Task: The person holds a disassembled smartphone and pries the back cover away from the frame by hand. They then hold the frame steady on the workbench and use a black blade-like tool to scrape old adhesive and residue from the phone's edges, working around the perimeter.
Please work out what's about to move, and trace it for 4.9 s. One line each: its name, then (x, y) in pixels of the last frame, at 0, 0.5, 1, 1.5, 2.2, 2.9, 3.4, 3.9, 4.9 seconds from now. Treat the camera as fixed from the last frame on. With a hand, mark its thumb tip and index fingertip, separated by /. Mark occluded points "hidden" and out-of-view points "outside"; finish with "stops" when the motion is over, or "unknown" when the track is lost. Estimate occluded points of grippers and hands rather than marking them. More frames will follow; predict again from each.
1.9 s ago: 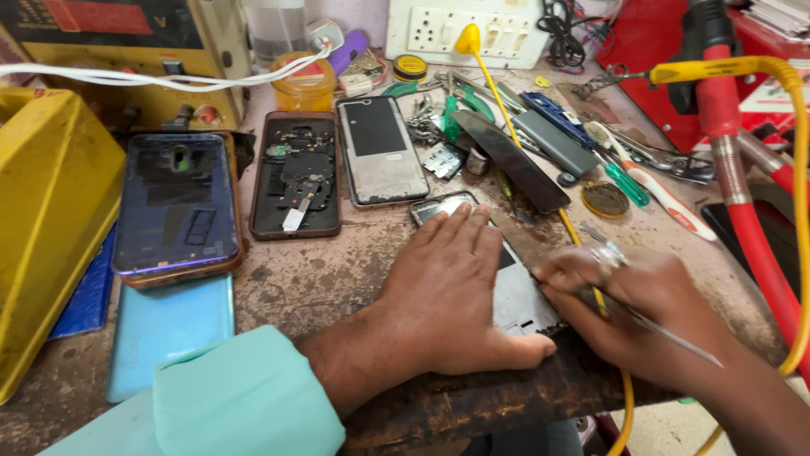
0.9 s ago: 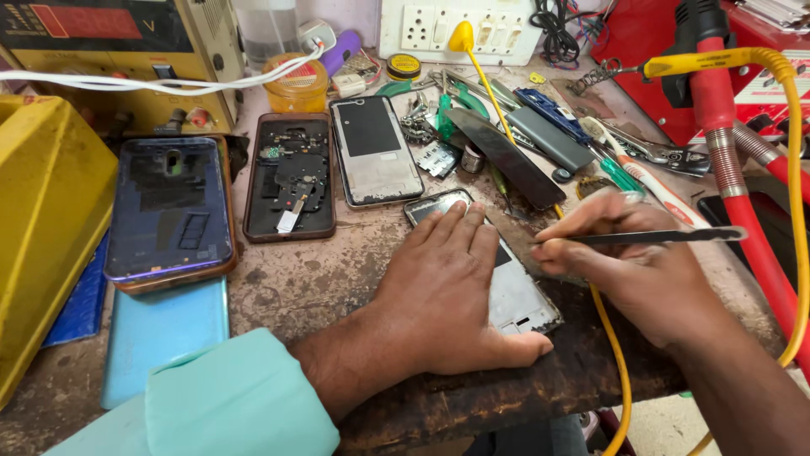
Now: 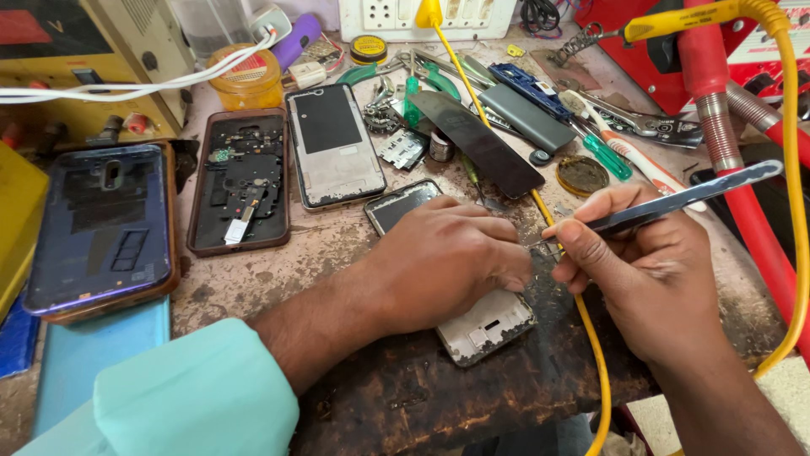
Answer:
dark flat metal tweezers: (664, 204) (662, 206) (656, 205) (638, 204) (598, 197) (593, 226) (581, 226) (596, 224) (612, 219)
left hand: (508, 288)/(513, 284) (515, 308)/(518, 301) (509, 291)/(510, 281) (504, 292)/(510, 284) (526, 248)/(493, 245) (500, 320)/(506, 296) (499, 322)/(508, 301) (526, 322)/(507, 300) (532, 310)/(508, 293)
right hand: (567, 227)/(580, 220) (561, 226)/(572, 222) (560, 224)/(571, 225) (553, 233)/(567, 219) (546, 239)/(561, 177) (549, 283)/(546, 243) (542, 272)/(546, 245) (549, 271)/(566, 251) (559, 265)/(568, 236)

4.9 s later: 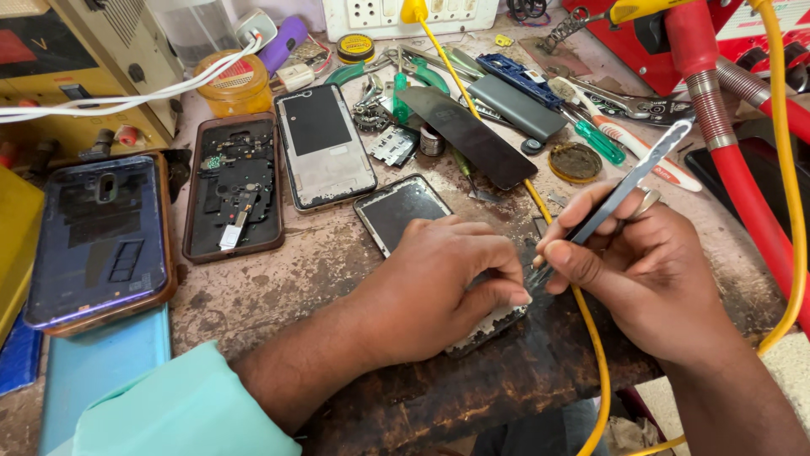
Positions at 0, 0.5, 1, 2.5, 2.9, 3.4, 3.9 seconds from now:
dark flat metal tweezers: (607, 205) (589, 225) (634, 202) (637, 194) (659, 184) (661, 186) (626, 212)
left hand: (531, 300)/(506, 284) (512, 324)/(513, 311) (525, 323)/(508, 310) (512, 312)/(508, 293) (484, 285)/(471, 277) (500, 299)/(504, 279) (510, 322)/(500, 280)
right hand: (557, 254)/(564, 225) (549, 282)/(555, 249) (572, 238)/(589, 215) (572, 233)/(587, 205) (587, 217)/(604, 190) (584, 225)/(603, 197) (563, 261)/(577, 230)

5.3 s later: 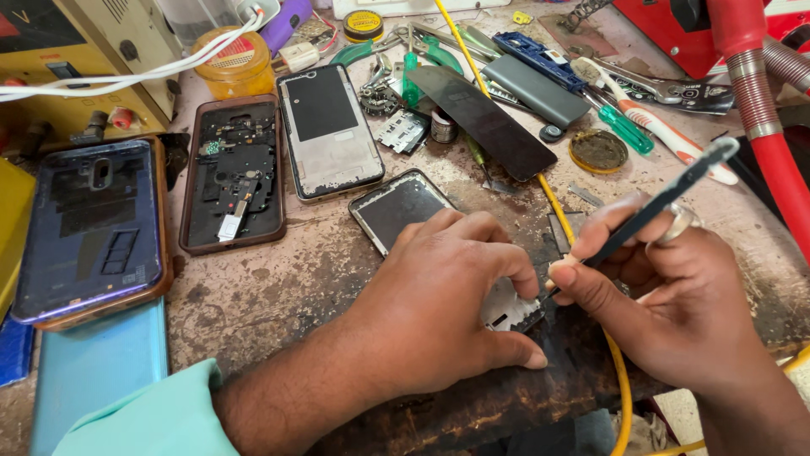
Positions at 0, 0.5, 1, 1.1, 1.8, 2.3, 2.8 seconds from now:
dark flat metal tweezers: (638, 222) (634, 218) (622, 217) (630, 213) (634, 220) (600, 215) (661, 194)
left hand: (532, 369)/(523, 298) (530, 368)/(521, 297) (534, 365)/(525, 301) (531, 366)/(521, 303) (537, 363)/(527, 303) (538, 360)/(526, 301) (522, 308)/(525, 305)
right hand: (565, 277)/(586, 249) (571, 274)/(588, 248) (564, 268)/(579, 244) (568, 268)/(584, 242) (563, 276)/(580, 249) (559, 270)/(569, 246) (598, 236)/(617, 213)

